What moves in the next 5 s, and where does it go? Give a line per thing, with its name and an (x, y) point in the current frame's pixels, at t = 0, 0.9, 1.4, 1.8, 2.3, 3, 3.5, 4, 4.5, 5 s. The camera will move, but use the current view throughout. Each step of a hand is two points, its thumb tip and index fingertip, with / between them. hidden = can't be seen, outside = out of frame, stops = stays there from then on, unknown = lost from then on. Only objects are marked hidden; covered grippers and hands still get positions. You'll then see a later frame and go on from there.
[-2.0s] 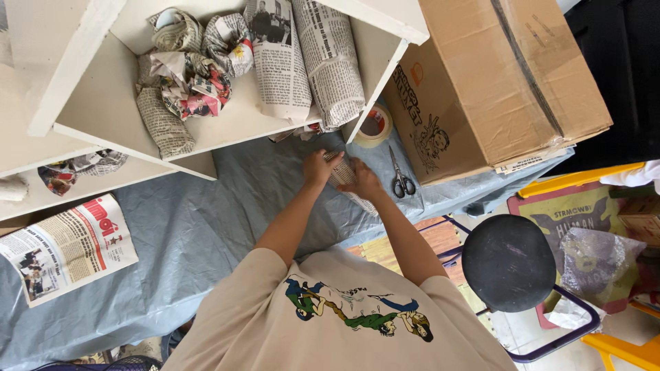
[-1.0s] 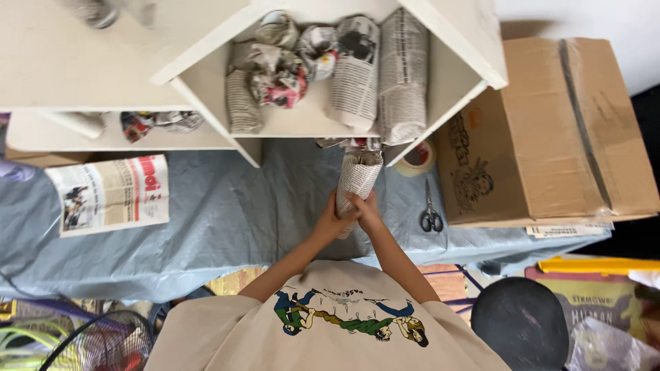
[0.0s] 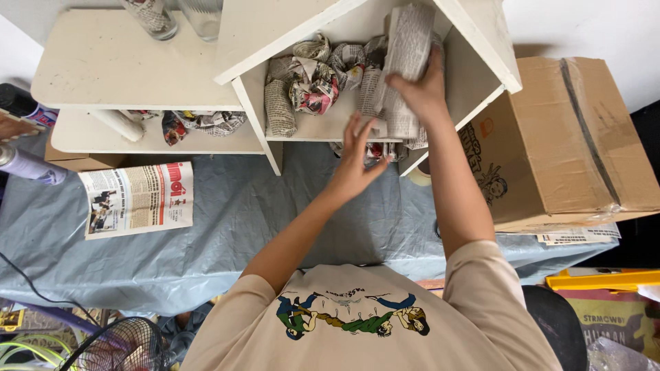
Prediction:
newspaper with red masthead: (138, 199) (138, 199) (138, 199) (138, 199) (138, 199) (138, 199) (138, 199) (138, 199) (140, 195) (238, 217)
crumpled newspaper bundle: (373, 153) (373, 153) (373, 153) (373, 153) (355, 148) (367, 150) stops
left hand: (392, 162)/(370, 118) (371, 133)/(366, 109) (325, 167)/(328, 159) (311, 199)/(315, 193) (302, 208)/(305, 204) (300, 200)/(302, 196) (306, 195)/(311, 191) (220, 204)/(208, 199) (187, 207)/(184, 213) (275, 223)/(265, 225)
right hand: (391, 82)/(426, 45) (390, 62)/(424, 27) (389, 97)/(406, 64) (335, 180)/(334, 163) (350, 134)/(359, 129) (340, 158)/(336, 145) (367, 156)/(362, 148) (357, 176)/(354, 162) (354, 190)/(361, 179) (312, 228)/(311, 217)

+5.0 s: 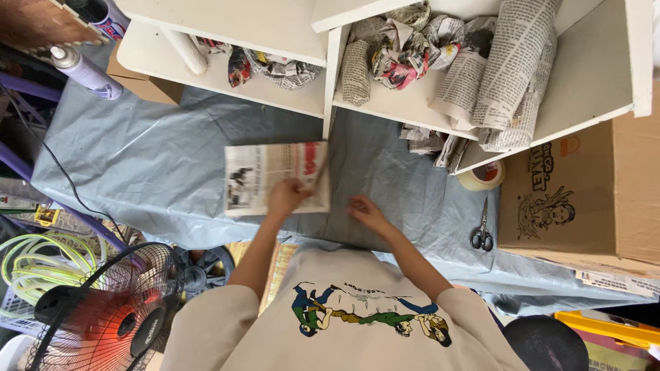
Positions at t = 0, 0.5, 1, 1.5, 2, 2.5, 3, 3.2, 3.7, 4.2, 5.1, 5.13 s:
newspaper with red masthead: (276, 178) (322, 198) (332, 202) (344, 204) (336, 208) (326, 198) (322, 201) (346, 190) (340, 187) (349, 185) (353, 204) (353, 204)
left hand: (312, 194)/(302, 193) (346, 200)/(338, 203) (336, 181)/(331, 187) (322, 168)/(323, 169) (335, 170)/(337, 171) (248, 176)/(248, 175) (267, 210)/(270, 207) (312, 206)/(316, 179) (320, 171)/(329, 170) (338, 180)/(346, 168) (214, 167)/(221, 170) (212, 168)/(219, 170)
right hand: (348, 208)/(349, 196) (373, 198)/(360, 205) (367, 215)/(367, 213) (388, 212)/(393, 211) (371, 184)/(380, 170) (383, 208)/(379, 205) (367, 194)/(362, 190) (348, 202)/(351, 195) (341, 186)/(367, 138) (331, 194)/(357, 140) (456, 200)/(453, 191) (458, 201)/(454, 192)

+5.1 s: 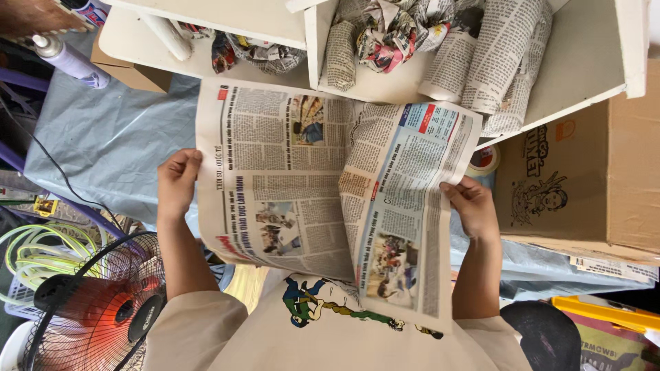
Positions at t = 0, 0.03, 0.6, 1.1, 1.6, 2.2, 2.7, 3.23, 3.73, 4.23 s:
newspaper with red masthead: (340, 191) (340, 191) (328, 189) (331, 190) (331, 190) (332, 194) (341, 181) (342, 163) (341, 143) (344, 158)
left hand: (197, 155)/(205, 158) (196, 156)/(204, 158) (218, 153)/(221, 153) (311, 257)/(318, 242) (313, 225)/(311, 221) (317, 186)/(314, 180) (313, 159)/(305, 152) (340, 116)/(329, 111) (327, 56)/(316, 43) (307, 54)/(298, 47)
right hand: (445, 186)/(442, 177) (446, 187)/(443, 178) (440, 187)/(444, 185) (393, 280)/(391, 247) (406, 248)/(412, 244) (427, 214)/(430, 210) (466, 198)/(480, 195) (333, 252)/(332, 223) (325, 238)/(322, 235) (396, 215)/(396, 206)

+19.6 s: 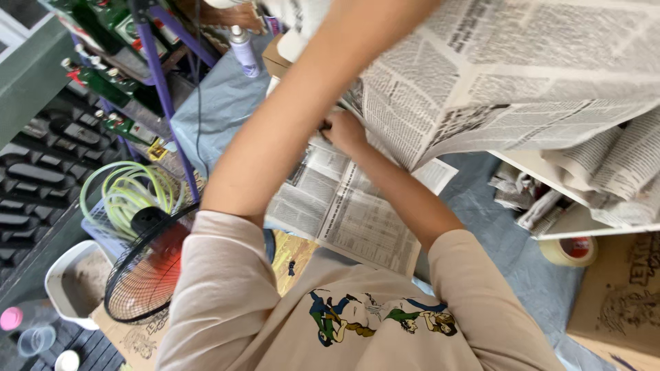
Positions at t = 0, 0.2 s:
black-handled scissors: (324, 125) (338, 184)
right hand: (316, 132)/(324, 125) (344, 193)/(351, 191)

